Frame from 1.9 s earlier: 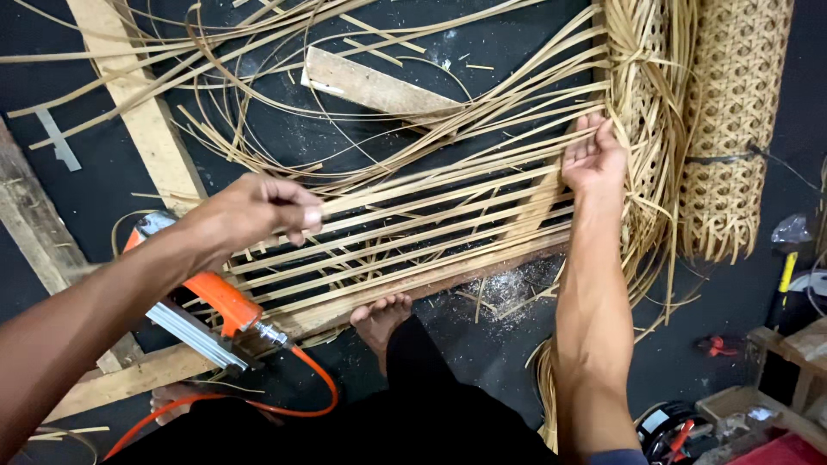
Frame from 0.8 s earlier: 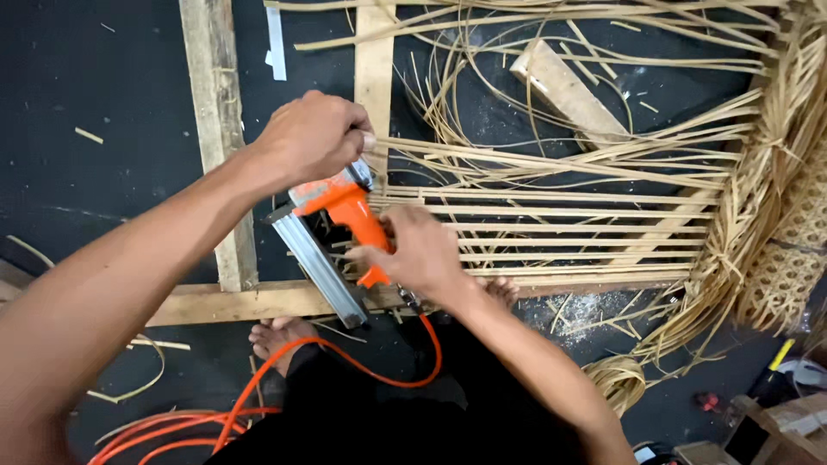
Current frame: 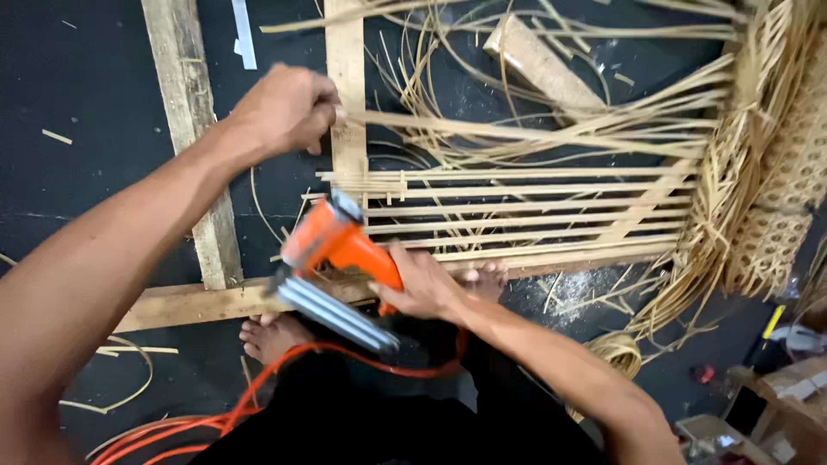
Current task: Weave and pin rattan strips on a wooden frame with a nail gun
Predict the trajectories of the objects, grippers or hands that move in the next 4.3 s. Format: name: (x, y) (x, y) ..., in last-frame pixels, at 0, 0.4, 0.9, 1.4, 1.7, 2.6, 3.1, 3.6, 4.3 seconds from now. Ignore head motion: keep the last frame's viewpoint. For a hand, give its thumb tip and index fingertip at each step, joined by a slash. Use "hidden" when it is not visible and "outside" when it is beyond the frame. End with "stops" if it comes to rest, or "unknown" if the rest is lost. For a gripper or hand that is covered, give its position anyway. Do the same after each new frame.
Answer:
bunch of long rattan strips: (517, 134) (516, 150) (504, 147) (492, 149) (492, 151) (488, 155) (485, 156) (485, 156) (478, 161)
small rattan spacer piece: (385, 186) (385, 186) (380, 184) (372, 162) (371, 161) (370, 166) (371, 167) (372, 167) hidden
left hand: (337, 113)/(337, 128) (332, 146)/(335, 153) (326, 142)/(324, 156) (323, 143)/(318, 155) (327, 142)/(319, 157) (325, 143)/(320, 160) stops
right hand: (375, 284)/(387, 260) (401, 245)/(418, 243) (369, 197)/(392, 190) (389, 171)/(375, 164) (389, 171)/(374, 161) (380, 170)/(365, 163) (381, 172)/(365, 165) (376, 168)/(365, 160) (362, 175)/(346, 174)

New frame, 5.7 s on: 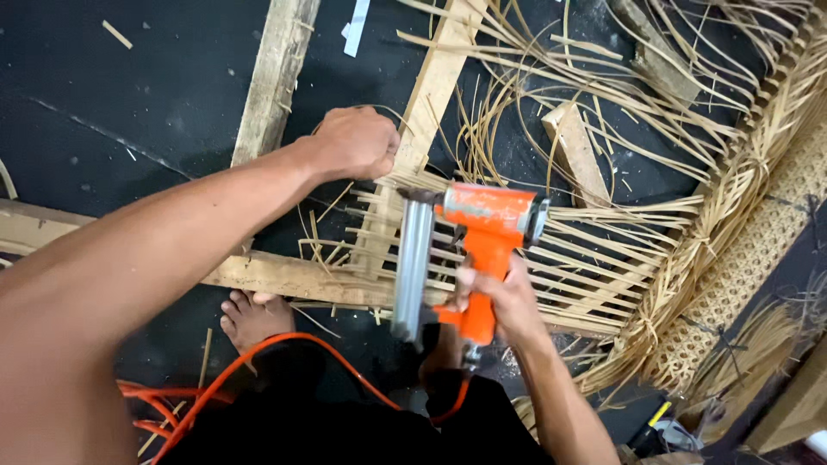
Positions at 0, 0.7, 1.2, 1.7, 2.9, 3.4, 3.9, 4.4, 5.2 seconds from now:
orange pneumatic nail gun: (472, 245) (457, 211) (458, 207) (470, 202) (447, 200) (479, 235) (413, 217) (400, 276) (401, 281)
bunch of long rattan strips: (556, 222) (544, 218) (542, 221) (543, 220) (539, 220) (552, 236) stops
left hand: (388, 157)/(386, 162) (390, 155)/(386, 159) (389, 157)/(388, 162) (385, 152)/(386, 159) (385, 154)/(373, 163) (383, 123)/(310, 159) unknown
right hand: (458, 273)/(461, 269) (447, 245)/(448, 245) (448, 236)/(448, 242) (458, 237)/(458, 237) (445, 230)/(443, 227) (497, 249)/(497, 264) (472, 216)/(465, 238) (457, 328)/(445, 315) (690, 265)/(672, 255)

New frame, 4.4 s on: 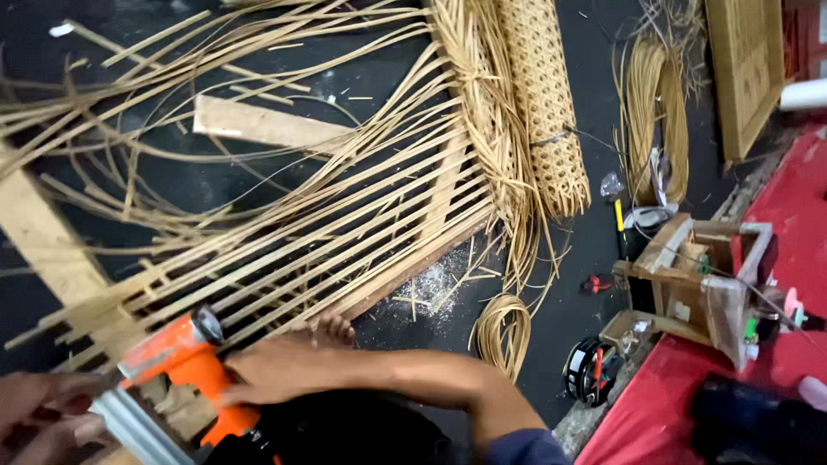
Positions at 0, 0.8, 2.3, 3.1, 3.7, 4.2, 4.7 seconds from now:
long rattan strips: hidden (335, 179) (261, 198) (251, 211) (235, 203) (229, 207) (231, 210)
small rattan spacer piece: hidden hidden hidden hidden (126, 295) (111, 299) (86, 294)
left hand: (92, 426)/(106, 381) (310, 247)/(306, 246) (56, 299)/(78, 300) (41, 316)/(60, 318) (17, 297)/(30, 299) (14, 297)/(37, 304) (23, 298)/(29, 316)
right hand: (215, 403)/(241, 379) (461, 113)/(443, 118) (97, 282)/(107, 278) (94, 290)/(72, 303) (140, 287)/(139, 266) (125, 287)/(123, 287) (100, 288)/(92, 293)

